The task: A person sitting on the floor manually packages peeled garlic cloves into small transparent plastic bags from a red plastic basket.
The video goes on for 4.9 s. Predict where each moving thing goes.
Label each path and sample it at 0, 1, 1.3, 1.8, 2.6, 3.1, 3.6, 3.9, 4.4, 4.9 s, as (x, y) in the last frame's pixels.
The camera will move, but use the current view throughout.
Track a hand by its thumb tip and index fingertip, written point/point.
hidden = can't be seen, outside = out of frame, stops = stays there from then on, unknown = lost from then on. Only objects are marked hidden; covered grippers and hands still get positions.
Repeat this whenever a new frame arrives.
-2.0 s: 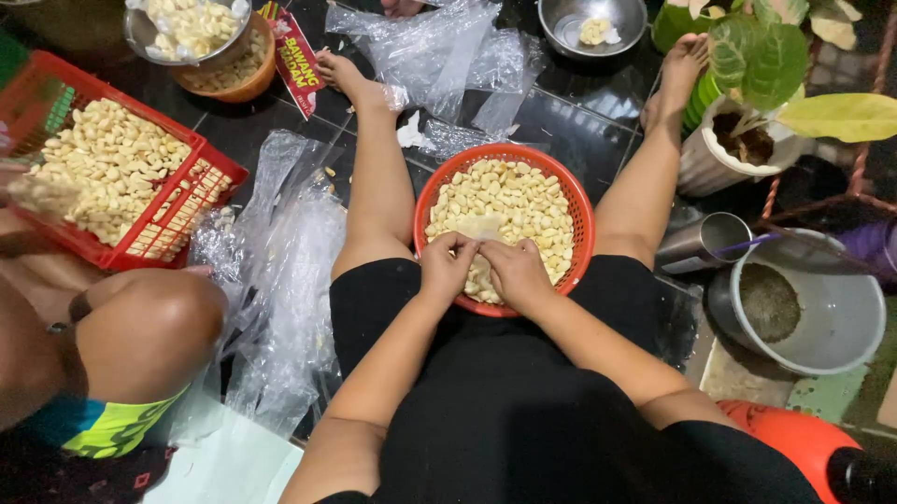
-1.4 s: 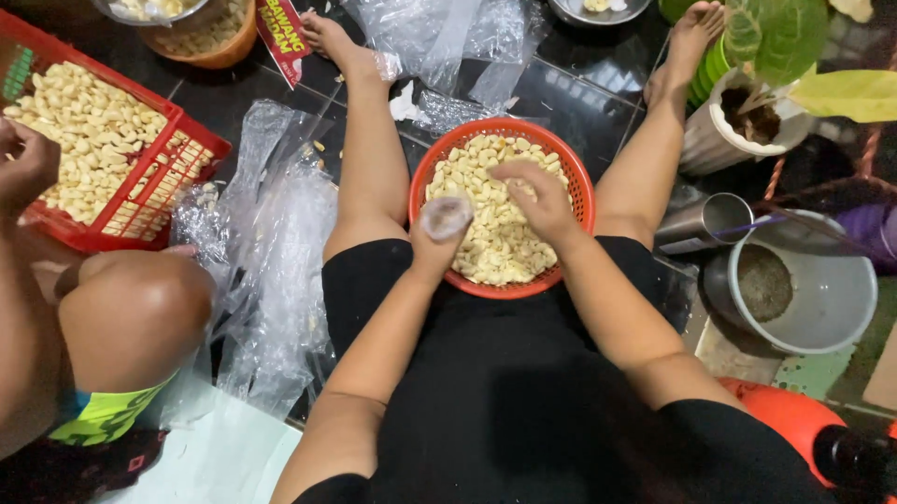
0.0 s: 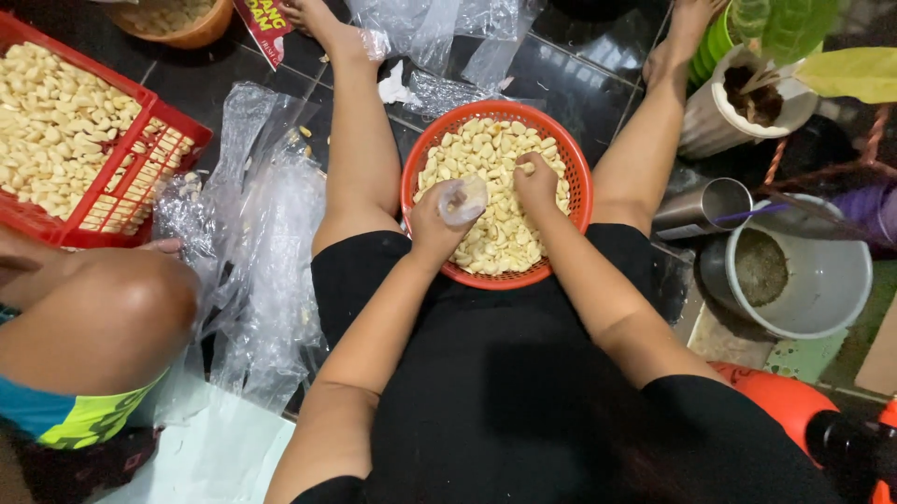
small clear plastic bag: (461, 202) (495, 190) (493, 187) (485, 195) (479, 181) (483, 167) (462, 171) stops
handful of peeled garlic cloves: (527, 169) (509, 168) (497, 182) (484, 174) (485, 150) hidden hidden hidden hidden hidden
left hand: (483, 210)/(461, 183) (519, 207)/(498, 177) (517, 207)/(494, 175) (501, 199)/(476, 164) (474, 166)/(472, 146) (459, 166)/(468, 162) (435, 172)/(451, 146) (449, 172)/(456, 153) (453, 181)/(460, 156) (450, 182)/(457, 157)
right hand: (518, 171)/(518, 162) (521, 147)/(506, 152) (509, 142)/(499, 152) (496, 175)/(505, 156) (498, 156)/(499, 139) (522, 132)/(520, 118) (462, 251)/(467, 222) (468, 240)/(476, 212) (472, 234)/(482, 207) (478, 231)/(485, 216)

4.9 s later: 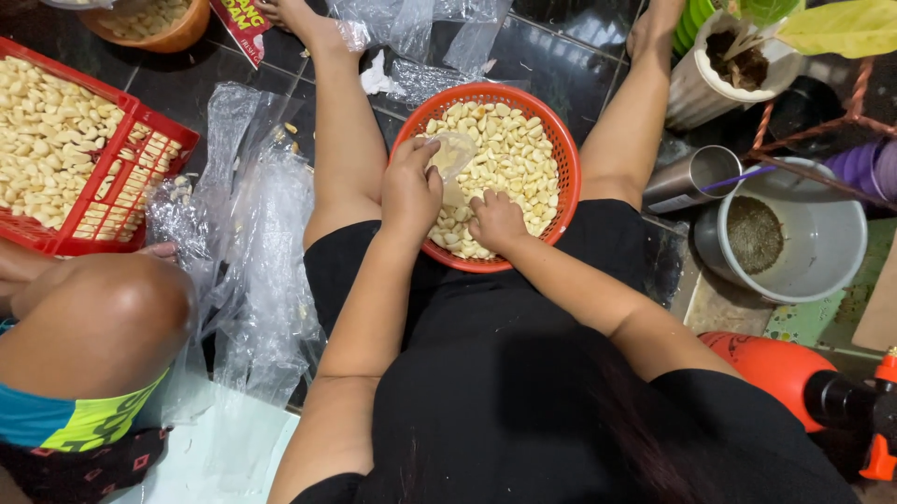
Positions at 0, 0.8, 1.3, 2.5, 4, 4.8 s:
small clear plastic bag: (451, 161) (455, 160) (485, 157) (448, 172) (445, 178) (440, 231)
handful of peeled garlic cloves: hidden (500, 204) (558, 125) (446, 174) hidden hidden
left hand: (435, 173)/(440, 147) (436, 174)/(445, 149) (462, 175)/(471, 144) (434, 192)/(438, 152) (429, 193)/(430, 164) (418, 254)/(428, 246)
right hand: (470, 221)/(476, 205) (496, 180)/(487, 187) (589, 92)/(564, 96) (508, 152)/(507, 154) (445, 71)/(440, 74) (448, 139)/(447, 137)

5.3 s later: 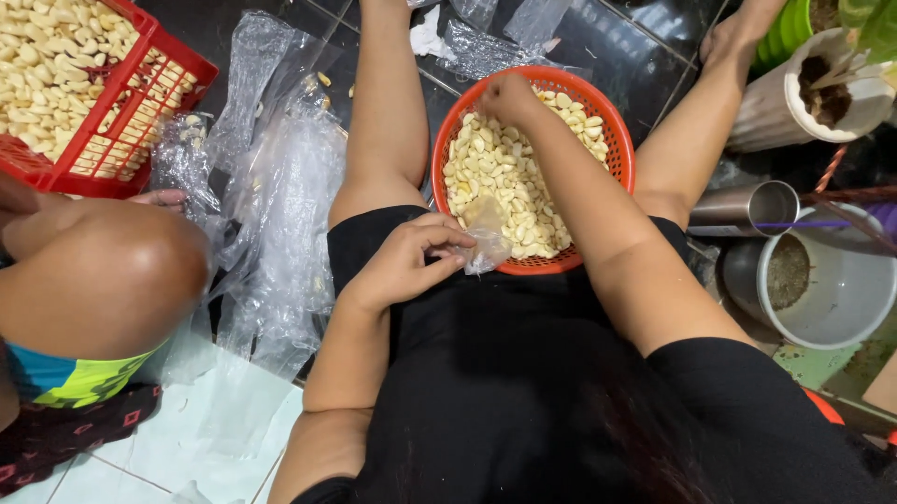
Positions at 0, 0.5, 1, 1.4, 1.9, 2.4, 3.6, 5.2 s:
small clear plastic bag: (484, 235) (488, 227) (515, 173) (535, 137) (536, 130) (537, 137) (525, 138) (575, 130)
left hand: (462, 260)/(472, 245) (467, 242)/(474, 224) (512, 161)/(528, 139) (506, 113)/(520, 103) (513, 121)/(530, 100) (513, 122)/(528, 102) (506, 119)/(524, 95) outside
right hand: (482, 107)/(485, 111) (471, 143)/(477, 135) (533, 160)/(542, 149) (581, 89)/(591, 74) (529, 234)/(514, 204) (540, 225)/(530, 214) (556, 109)/(551, 98) (543, 234)/(497, 218)

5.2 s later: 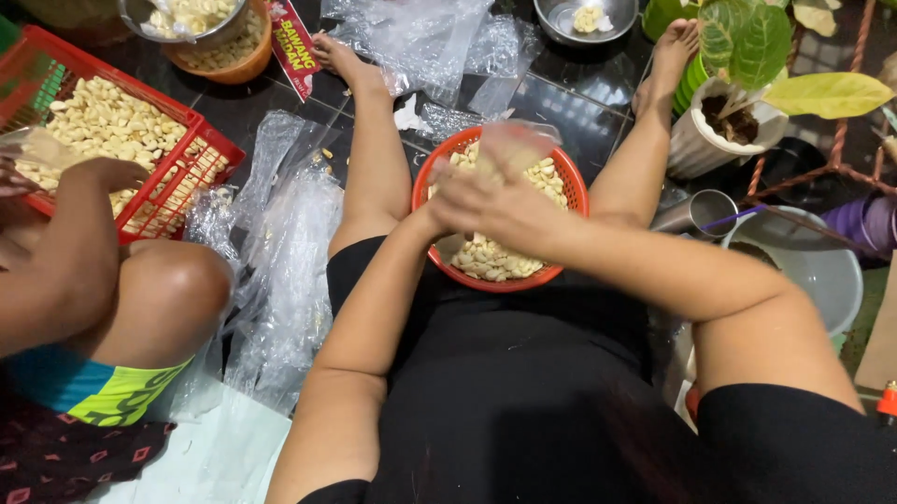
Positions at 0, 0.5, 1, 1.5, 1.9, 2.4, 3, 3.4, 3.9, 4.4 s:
small clear plastic bag: (507, 154) (472, 195) (508, 168) (463, 125) (491, 155) (497, 168) (499, 203) (505, 210) (501, 237) (495, 247)
left hand: (311, 41)/(308, 48) (486, 194)/(481, 198) (536, 110)/(537, 114) (463, 97)/(458, 99) (494, 148)/(496, 144) (498, 200)/(493, 181) (506, 242)/(509, 208) (514, 259)/(515, 217) (516, 275)/(519, 215) (499, 259)/(511, 219)
right hand: (479, 214)/(436, 200) (532, 145)/(538, 151) (520, 127)/(510, 102) (462, 139)/(461, 149) (504, 128)/(505, 127) (493, 166)/(507, 170) (508, 197)/(514, 199) (512, 205)/(513, 206) (500, 229)/(497, 190) (499, 230)/(484, 209)

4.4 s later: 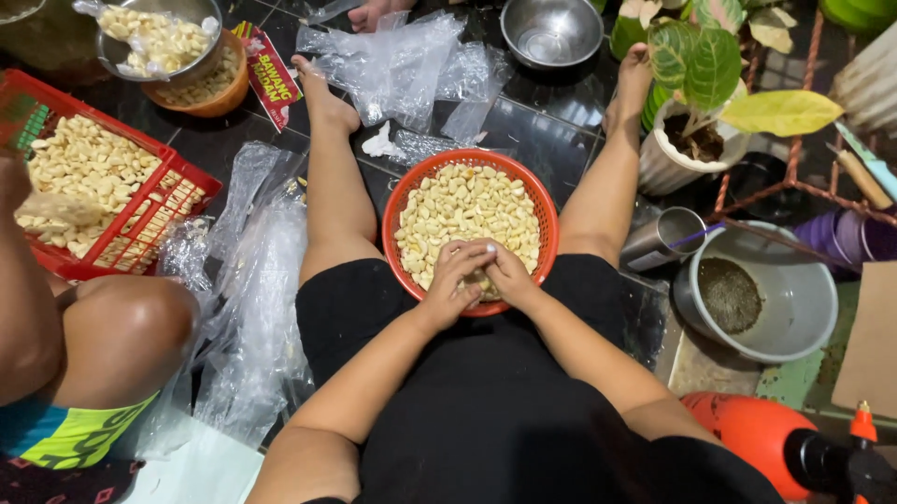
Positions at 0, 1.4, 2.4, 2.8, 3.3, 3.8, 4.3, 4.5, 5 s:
small clear plastic bag: (481, 280) (535, 124) stops
small clear plastic bag: (428, 147) (428, 147) (447, 195) (433, 169) (432, 187) (437, 170) (438, 184) (446, 199) (441, 209)
left hand: (483, 293)/(495, 253) (428, 232)/(426, 233) (405, 174)/(402, 176) (421, 177)/(421, 173) (434, 196)/(432, 197) (467, 224)/(444, 206) (444, 223)/(442, 219) (425, 205)/(433, 214) (423, 215)/(421, 206)
right hand: (486, 262)/(470, 242) (488, 167)/(495, 167) (507, 207)/(503, 201) (481, 198)/(480, 167) (481, 182)/(469, 193) (451, 206)/(464, 211) (463, 200)/(470, 192) (457, 205)/(458, 205) (461, 198)/(464, 196)

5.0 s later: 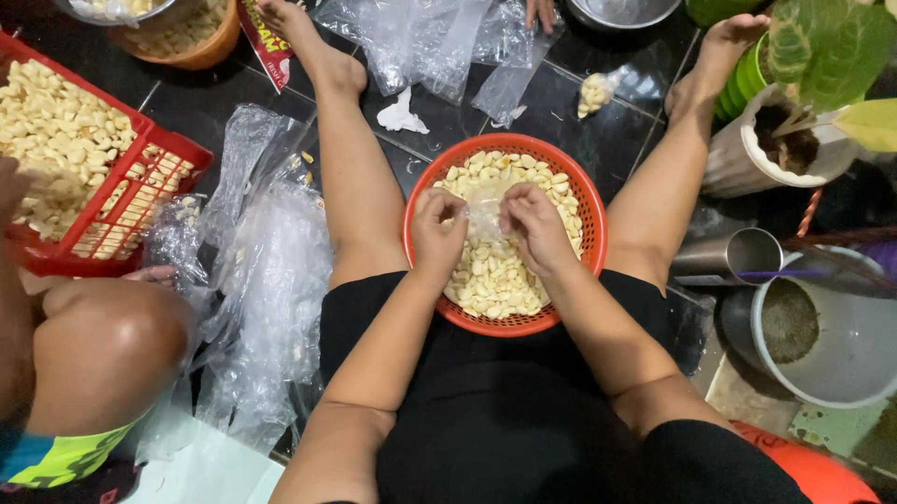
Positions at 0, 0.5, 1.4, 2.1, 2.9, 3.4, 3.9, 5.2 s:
small clear plastic bag: (486, 209) (467, 192) (411, 176) (440, 173) (445, 204) (461, 220) (503, 219) (472, 203)
handful of peeled garlic cloves: hidden hidden hidden hidden hidden hidden (558, 195) (475, 204)
left hand: (467, 216)/(465, 207) (462, 221)/(461, 209) (370, 205)/(377, 174) (396, 207)/(403, 182) (407, 213)/(424, 187) (437, 237)/(449, 204) (488, 243)/(497, 204) (462, 218)/(466, 177)
right hand: (514, 202)/(517, 199) (483, 252)/(470, 228) (547, 162)/(564, 164) (570, 177)/(583, 180) (464, 270)/(473, 223) (487, 256)/(492, 240) (571, 176)/(562, 168) (486, 232)/(494, 204)

